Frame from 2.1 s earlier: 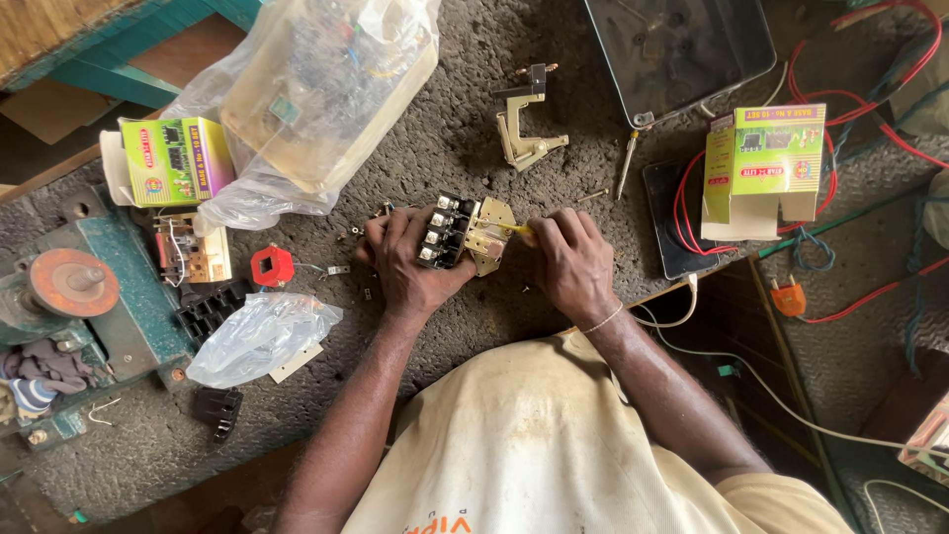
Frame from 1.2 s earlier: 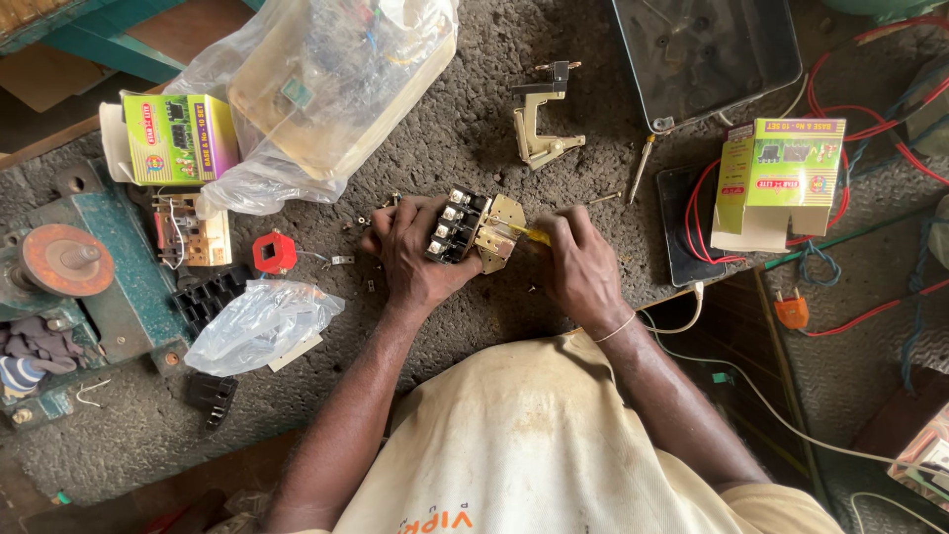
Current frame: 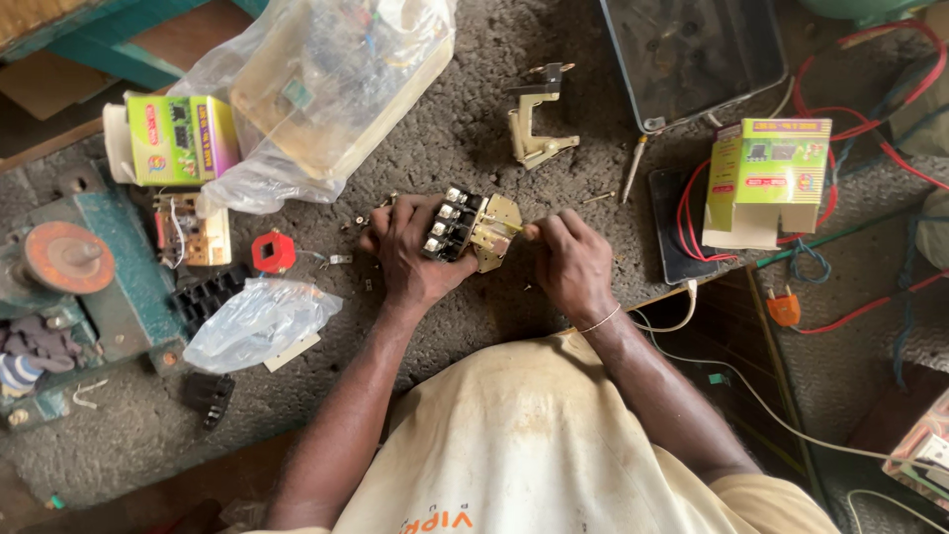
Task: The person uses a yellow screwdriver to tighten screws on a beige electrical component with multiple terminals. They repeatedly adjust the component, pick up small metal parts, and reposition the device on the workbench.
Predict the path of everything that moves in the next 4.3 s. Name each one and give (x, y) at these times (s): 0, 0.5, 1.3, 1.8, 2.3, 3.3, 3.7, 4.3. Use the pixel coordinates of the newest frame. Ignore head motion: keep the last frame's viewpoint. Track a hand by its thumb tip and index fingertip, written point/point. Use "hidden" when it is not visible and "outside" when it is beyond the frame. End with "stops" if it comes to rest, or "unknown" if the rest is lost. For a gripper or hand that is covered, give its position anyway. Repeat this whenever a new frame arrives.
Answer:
black contactor block with brass base plate: (472, 228) (470, 228) (468, 229) (482, 233) (480, 261) (478, 252) (486, 259) (507, 263)
yellow screwdriver: (526, 230) (521, 237) (587, 218) stops
left hand: (469, 255)/(445, 206) (469, 251)/(444, 204) (492, 252)/(445, 199) (445, 240)/(433, 197) (446, 256)/(417, 220) (449, 260)/(413, 213) (467, 279)/(424, 213) (462, 289)/(403, 205)
right hand: (530, 227)/(539, 230) (518, 252)/(521, 232) (473, 262)/(496, 228) (499, 264)/(511, 252) (504, 297)/(532, 280) (498, 288)/(532, 278) (510, 285)/(536, 285) (572, 297)/(579, 264)

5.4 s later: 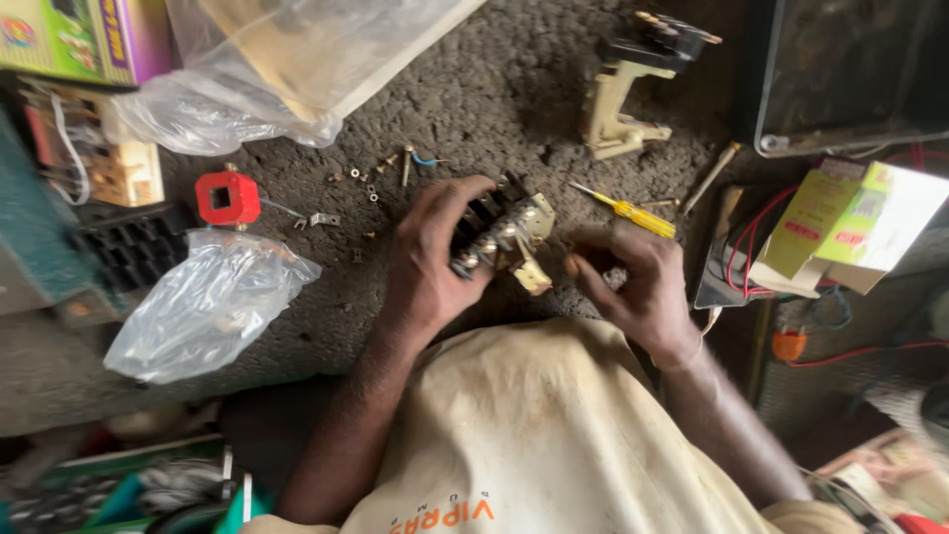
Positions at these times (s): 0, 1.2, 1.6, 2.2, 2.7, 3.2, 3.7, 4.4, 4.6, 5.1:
black contactor block with brass base plate: (503, 233) (488, 216) (491, 214) (491, 213) (494, 215) stops
yellow screwdriver: (626, 211) (626, 211) (626, 211) (626, 211) (626, 211) (560, 235) (551, 242) (545, 223) (543, 214) (560, 244)
left hand: (493, 243)/(484, 181) (499, 235)/(475, 178) (501, 234)/(486, 179) (502, 234)/(481, 179) (501, 235)/(483, 174) (506, 229)/(480, 172) (509, 237)/(484, 173) (505, 232)/(476, 172) (514, 232)/(477, 175) (506, 228)/(471, 175)
right hand: (570, 261)/(569, 236) (549, 245)/(548, 226) (538, 218)/(546, 211) (539, 223)/(557, 202) (545, 239)/(560, 215) (578, 278)/(582, 249) (565, 277)/(568, 254) (554, 261)/(564, 234) (551, 239)/(572, 222) (580, 302)/(587, 268)

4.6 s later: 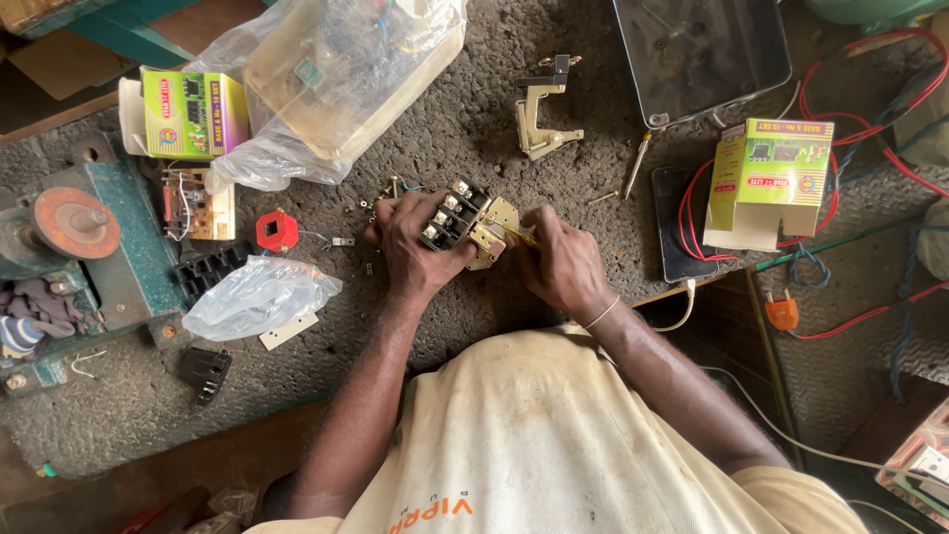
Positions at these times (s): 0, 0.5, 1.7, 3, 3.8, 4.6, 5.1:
right hand: (516, 239)/(533, 225) (516, 254)/(526, 235) (527, 232)/(534, 227) (533, 254)/(536, 223) (536, 244)/(540, 228) (540, 241)/(536, 222) (545, 238)/(539, 218)

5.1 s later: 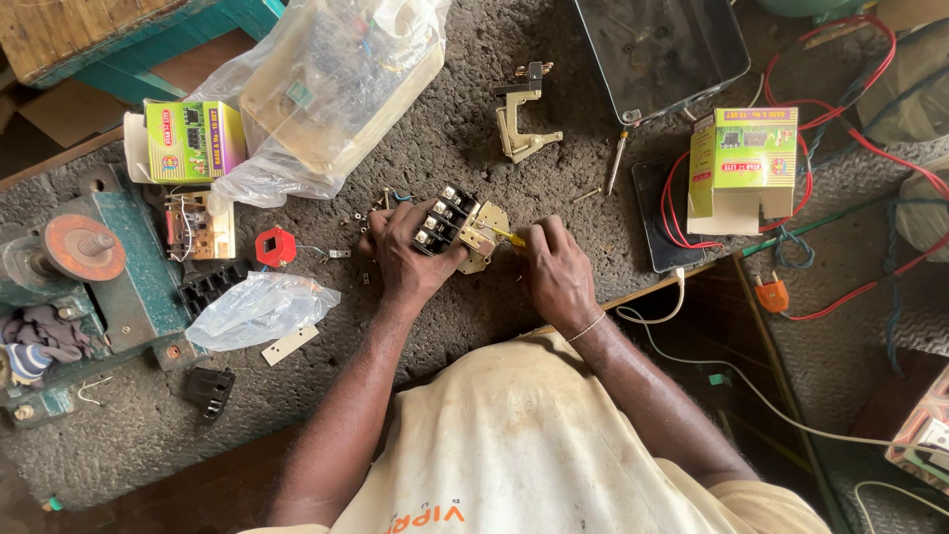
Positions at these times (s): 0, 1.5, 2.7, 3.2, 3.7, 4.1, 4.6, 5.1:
right hand: (531, 246)/(524, 227) (518, 252)/(526, 232) (516, 250)/(519, 236) (517, 251)/(516, 236) (515, 254)/(516, 237) (508, 246)/(519, 234) stops

